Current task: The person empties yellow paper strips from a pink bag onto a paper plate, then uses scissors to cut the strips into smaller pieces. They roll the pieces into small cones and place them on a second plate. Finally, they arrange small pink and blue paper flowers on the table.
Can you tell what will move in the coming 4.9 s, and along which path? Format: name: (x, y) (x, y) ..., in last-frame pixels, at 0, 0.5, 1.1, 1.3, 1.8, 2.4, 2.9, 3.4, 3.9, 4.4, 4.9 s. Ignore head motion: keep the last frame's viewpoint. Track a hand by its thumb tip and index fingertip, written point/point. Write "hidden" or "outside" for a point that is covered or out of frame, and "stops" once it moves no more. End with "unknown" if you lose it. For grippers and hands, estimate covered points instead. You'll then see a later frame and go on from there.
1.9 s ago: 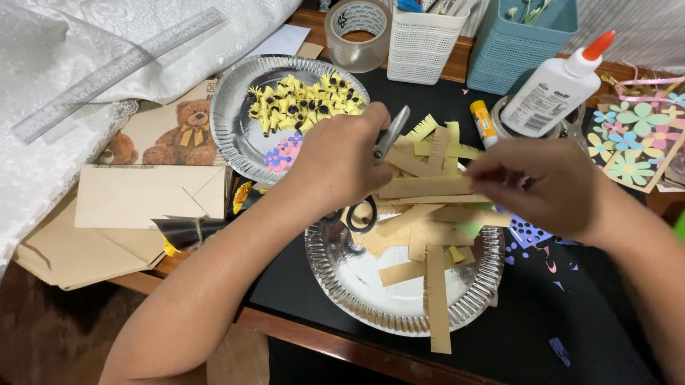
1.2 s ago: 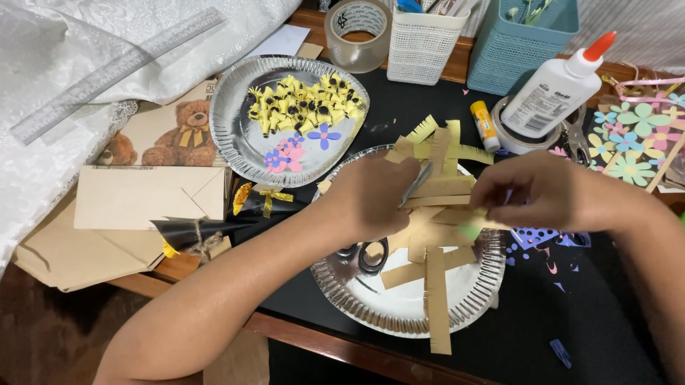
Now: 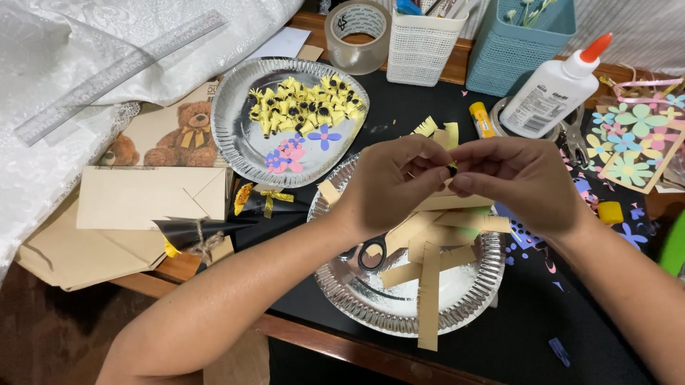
rolled yellow paper cone: (451, 170) (382, 108) hidden hidden hidden hidden hidden hidden hidden hidden hidden
small green paper piece: (471, 222) (471, 222) (471, 222) (471, 222) (471, 222) (471, 222) (463, 224) (455, 203) (466, 189) (512, 133) (442, 172)
tan fringed paper strip: hidden hidden hidden hidden hidden (457, 192) (450, 172) (451, 173) (453, 175) (439, 185) (439, 185)
left hand: (446, 170)/(452, 170) (370, 109)/(379, 109) (302, 104)/(315, 94) (371, 145)/(364, 152) (438, 236)/(430, 222) (436, 198)/(433, 209) (427, 194)/(430, 199) (426, 192)/(432, 199) (428, 199)/(437, 198) (437, 218)/(439, 206) (440, 187)/(437, 169)
right hand: (458, 186)/(450, 157) (467, 185)/(462, 168) (479, 221)/(484, 219) (478, 220)/(484, 224) (485, 231)/(479, 226) (473, 178)/(464, 162) (482, 233)/(455, 217) (470, 197)/(457, 202) (485, 197)/(471, 187) (529, 134)/(533, 130) (458, 178)/(464, 181)

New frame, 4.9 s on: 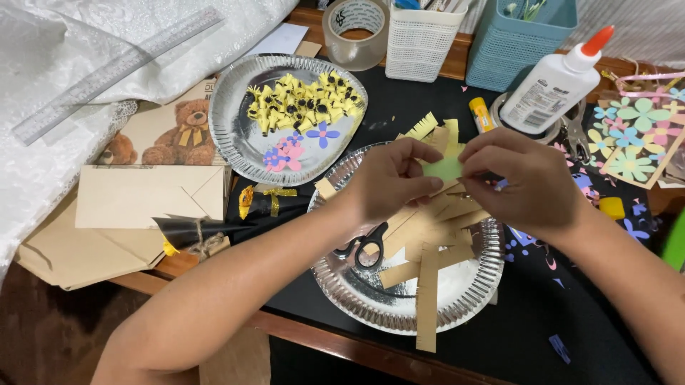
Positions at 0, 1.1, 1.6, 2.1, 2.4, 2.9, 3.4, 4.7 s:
silver paper plate of paper strips: (406, 240) (406, 240) (406, 240) (406, 240) (406, 240) (406, 240) (404, 237) (397, 181)
left hand: (441, 183)/(439, 165) (425, 171)/(431, 148) (416, 146)/(423, 144) (397, 137)/(401, 144) (385, 144)/(383, 147) (371, 148)/(364, 151) (362, 146)/(360, 154) (330, 105)/(337, 111)
right hand: (460, 174)/(465, 177) (556, 23)/(528, 13) (514, 107)/(531, 112) (545, 134)/(545, 130) (506, 184)/(508, 172) (510, 216)/(512, 205) (512, 275)/(485, 245) (512, 164)/(505, 161)

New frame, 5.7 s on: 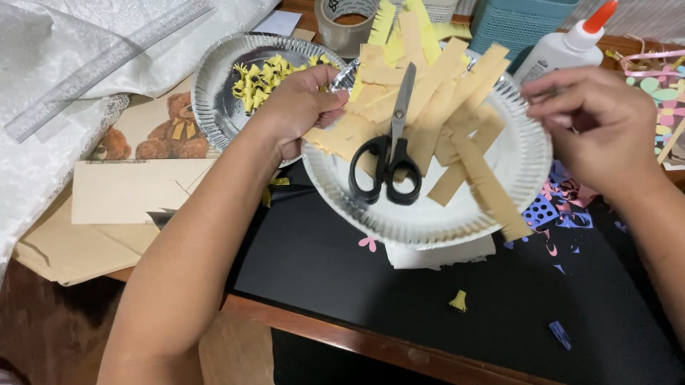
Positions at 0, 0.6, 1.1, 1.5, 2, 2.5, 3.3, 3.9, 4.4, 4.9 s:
silver paper plate of paper strips: (426, 147) (428, 138) (434, 156) (436, 143) (461, 94) (444, 96) (372, 79) (173, 24) (176, 38) (184, 52)
left hand: (346, 94)/(335, 72) (346, 93)/(336, 70) (345, 105)/(337, 107) (335, 83)/(340, 85) (213, 64)/(197, 52) (205, 61)/(196, 48) (289, 61)/(300, 52) (103, 41)/(93, 25) (117, 81)/(109, 59) (121, 68)/(86, 55)
right hand: (542, 107)/(535, 116) (532, 103)/(508, 103) (508, 147)/(491, 106) (514, 141)/(509, 101) (545, 115)/(552, 90) (530, 114)/(540, 85) (505, 104)/(465, 101) (505, 109)/(475, 103) (500, 115)/(475, 106) (498, 122)/(477, 112)

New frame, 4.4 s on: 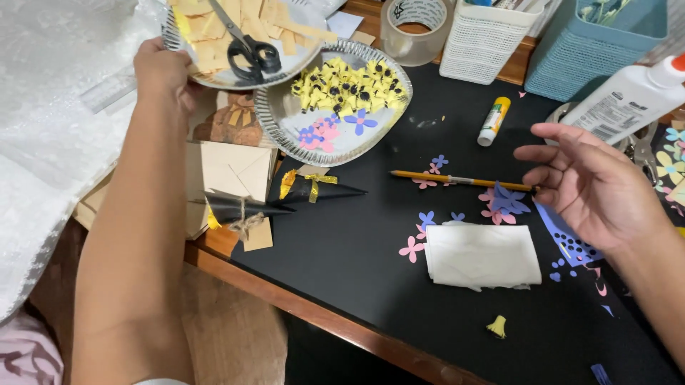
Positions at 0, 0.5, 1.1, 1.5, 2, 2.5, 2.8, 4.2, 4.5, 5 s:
silver paper plate of paper strips: (246, 27) (249, 41) (254, 43) stops
folded white tissue: (483, 256) (483, 256) (483, 256) (497, 252) (526, 253) (541, 143) (566, 149) outside outside hidden
left hand: (184, 62)/(180, 40) (189, 50)/(159, 34) (480, 176)/(489, 169) (465, 240)/(455, 219) (481, 267)/(459, 241) (507, 172)/(508, 159) (512, 199)/(516, 177) (523, 237)/(549, 187) (515, 218)/(542, 171) (456, 152)/(471, 144)
right hand: (563, 140)/(536, 128) (561, 146)/(539, 134) (556, 205)/(543, 197) (522, 265)/(514, 225) (529, 247)/(546, 245) (565, 147)/(531, 155) (547, 168)/(531, 151) outside outside (660, 84)/(670, 103)

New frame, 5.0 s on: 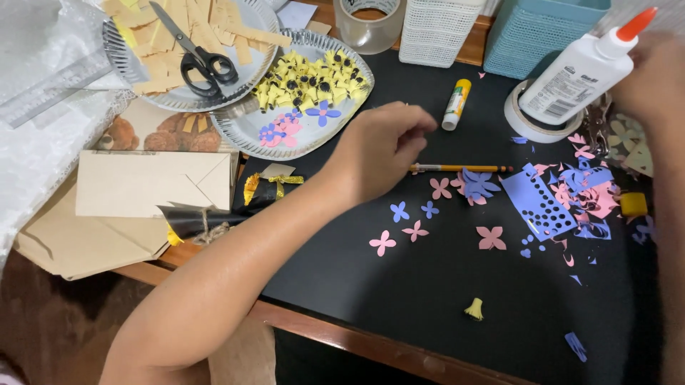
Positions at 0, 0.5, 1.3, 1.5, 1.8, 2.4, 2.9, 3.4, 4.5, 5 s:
rolled yellow paper cone: (474, 309) (474, 309) (474, 309) (474, 309) (474, 309) hidden hidden (471, 176) (484, 168) (488, 160)
yellow pencil: (439, 168) (444, 168) (402, 112) (402, 117) (399, 118) (386, 132) stops
left hand: (418, 140)/(432, 131) (417, 164)/(412, 169) (357, 144)/(380, 120) (361, 144)/(378, 134) (361, 143)/(374, 139) (466, 313)/(485, 318) (473, 204)/(479, 203) (463, 174)/(471, 167) (478, 171)/(481, 162) (477, 161)/(486, 152)
right hand: (608, 55)/(618, 74) (596, 113)/(594, 141) (498, 198)/(480, 175) (488, 203)/(470, 170) (483, 204)/(470, 165) (478, 193)/(473, 171) (499, 164)/(490, 153) (473, 184)/(473, 173) (486, 172)/(484, 158) (494, 160)/(488, 148)

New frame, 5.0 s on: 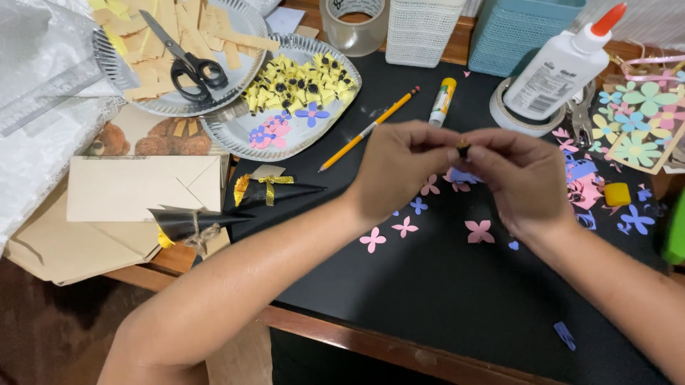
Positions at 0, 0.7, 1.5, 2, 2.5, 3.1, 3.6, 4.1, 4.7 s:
rolled yellow paper cone: (462, 148) (456, 92) (460, 131) stops
left hand: (456, 152)/(464, 143) (455, 100)/(454, 91) (457, 138)/(463, 128) (458, 132)/(461, 127) (458, 133)/(465, 130) (459, 136)/(466, 127) (456, 133)/(457, 119) (454, 126)/(459, 123) (465, 136)/(462, 128)
right hand: (473, 151)/(467, 139) (458, 104)/(453, 91) (464, 140)/(462, 121) (459, 141)/(461, 122) (464, 133)/(465, 129) (472, 131)/(468, 125) (461, 135)/(465, 126) stops

